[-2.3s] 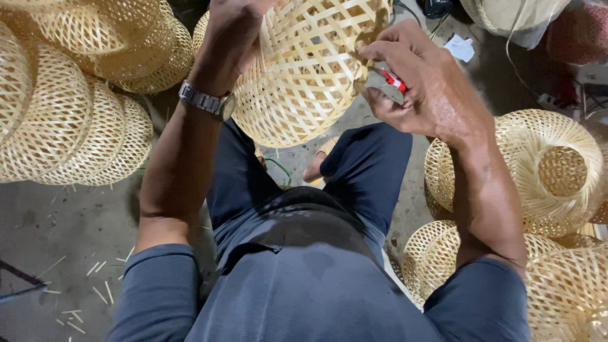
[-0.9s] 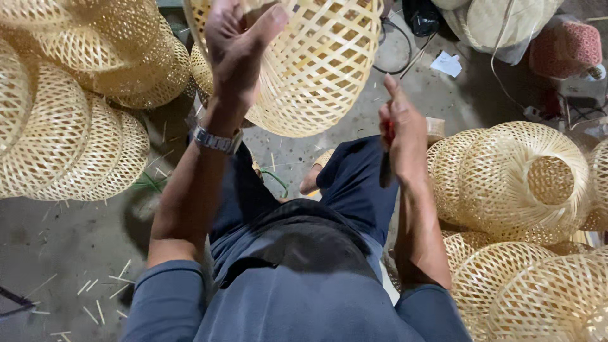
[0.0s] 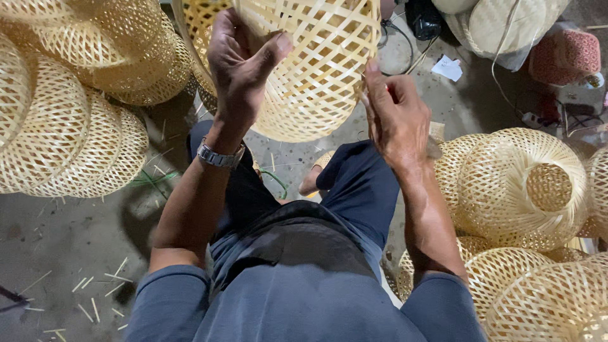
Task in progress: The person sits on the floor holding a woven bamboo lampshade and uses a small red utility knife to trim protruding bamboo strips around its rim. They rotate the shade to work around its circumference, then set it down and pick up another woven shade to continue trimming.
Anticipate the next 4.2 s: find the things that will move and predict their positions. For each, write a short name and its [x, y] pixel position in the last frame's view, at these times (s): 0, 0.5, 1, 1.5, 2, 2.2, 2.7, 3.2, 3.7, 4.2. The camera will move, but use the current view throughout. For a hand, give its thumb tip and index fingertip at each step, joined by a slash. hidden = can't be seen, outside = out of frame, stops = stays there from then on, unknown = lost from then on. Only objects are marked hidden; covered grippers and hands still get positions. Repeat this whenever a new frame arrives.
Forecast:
woven bamboo lampshade: [283, 55] [256, 45] [228, 40] [235, 41] [281, 52] [266, 45] [272, 49] [303, 56] [314, 67] [320, 72]
small red utility knife: [372, 125] [366, 146] [358, 117] [394, 134] [385, 153] [363, 97] [386, 142] [390, 113] [410, 89] [404, 89]
left hand: [282, 44]/[262, 14] [299, 54]/[266, 34] [319, 82]/[289, 59] [310, 69]/[278, 44] [283, 46]/[267, 28] [296, 52]/[279, 41] [268, 39]/[254, 34] [249, 28]/[256, 20] [264, 20]/[276, 19] [268, 23]/[282, 21]
right hand: [368, 96]/[371, 65] [370, 103]/[383, 65] [350, 89]/[380, 46] [439, 68]/[455, 33] [386, 99]/[408, 68] [354, 93]/[389, 47] [389, 71]/[405, 43] [380, 99]/[389, 69] [374, 97]/[374, 66] [374, 96]/[377, 68]

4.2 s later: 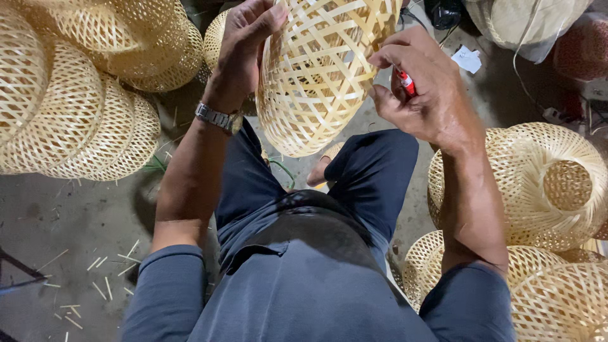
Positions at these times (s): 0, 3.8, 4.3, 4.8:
woven bamboo lampshade: [325, 65] hidden hidden outside
small red utility knife: [407, 84] [378, 111] [375, 102] [380, 110]
right hand: [377, 90]/[380, 61] [371, 79]/[392, 42] [367, 68]/[388, 30] [381, 52]/[392, 21]

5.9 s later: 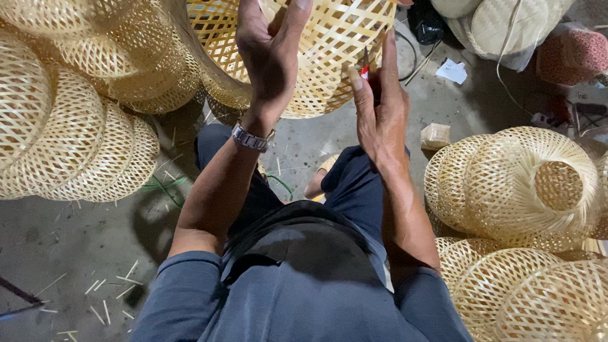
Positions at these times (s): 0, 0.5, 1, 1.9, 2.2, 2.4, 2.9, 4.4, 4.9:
woven bamboo lampshade: [285, 40] [280, 38] [287, 44] [272, 57] [285, 37] [282, 18] [365, 44] [295, 95] [293, 92]
small red utility knife: [366, 78] [378, 113] [389, 144] [373, 156] [353, 164] [341, 150] [361, 174] [378, 135] [373, 154]
left hand: [299, 2]/outside [310, 10]/[293, 6] [296, 15]/[279, 39] [261, 12]/[258, 30] [290, 15]/outside [304, 25]/[291, 0] [241, 79]/[255, 35] [239, 113]/[210, 93] [307, 96]/[279, 99]
right hand: [354, 75]/[391, 34] [344, 75]/[360, 43] [388, 85]/[423, 48] [379, 121]/[377, 111] [357, 135]/[337, 142] [347, 123]/[320, 134] [403, 89]/[371, 81] [356, 130]/[376, 102] [348, 147]/[381, 117]

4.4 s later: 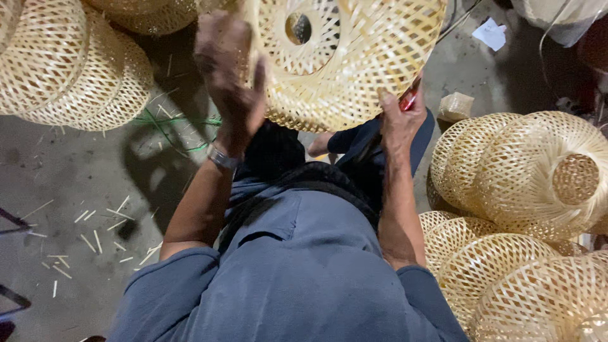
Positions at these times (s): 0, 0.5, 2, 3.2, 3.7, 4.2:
woven bamboo lampshade: [328, 43] [326, 38] outside outside hidden hidden
small red utility knife: [407, 101] [397, 121] hidden [368, 136] [389, 116] [423, 83]
left hand: [263, 55]/[233, 25] [344, 46]/[309, 44] [342, 30]/outside outside unknown
right hand: [384, 92]/[411, 63] [373, 110]/[413, 81] [368, 66]/[365, 35] [376, 111]/[359, 109] [403, 79]/[391, 67] [413, 76]/[424, 51]

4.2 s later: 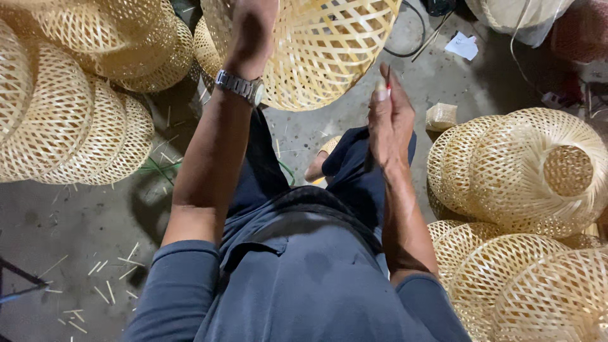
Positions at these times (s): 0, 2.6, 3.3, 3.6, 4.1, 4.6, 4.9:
woven bamboo lampshade: hidden [313, 4] outside outside outside outside outside
small red utility knife: [388, 95] [448, 63] [438, 59] [450, 39] [440, 56] [475, 28] [467, 18]
right hand: [375, 89]/[383, 66] [413, 41]/[439, 1] [414, 39]/[421, 15] [418, 18]/outside [426, 26]/outside [459, 7]/outside [443, 2]/outside

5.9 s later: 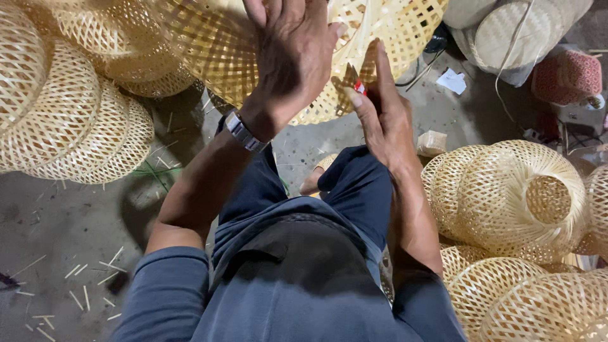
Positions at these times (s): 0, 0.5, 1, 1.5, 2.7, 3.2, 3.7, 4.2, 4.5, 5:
woven bamboo lampshade: [299, 33] [292, 36] [306, 41] [322, 44] [289, 43] [286, 45] [288, 45] [284, 44] [293, 44] [284, 37]
small red utility knife: [361, 89] [386, 95] [408, 100] [427, 105] [379, 89] [387, 87] [394, 86] [402, 84] [384, 107] [356, 142]
left hand: [336, 27]/outside [335, 37]/[326, 12] [329, 58]/[315, 41] [346, 99]/[312, 58] [337, 97]/[298, 55] [337, 97]/[298, 57] [328, 96]/[287, 54] [328, 99]/[288, 58] [323, 97]/[287, 47] [325, 85]/[283, 31]
right hand: [353, 94]/[384, 46] [357, 85]/[361, 55] [451, 61]/[465, 37] [405, 96]/[407, 89] [366, 93]/[411, 50] [364, 91]/[384, 56] [428, 81]/[461, 48] [389, 91]/[433, 43] [389, 91]/[395, 58] [351, 138]/[347, 116]

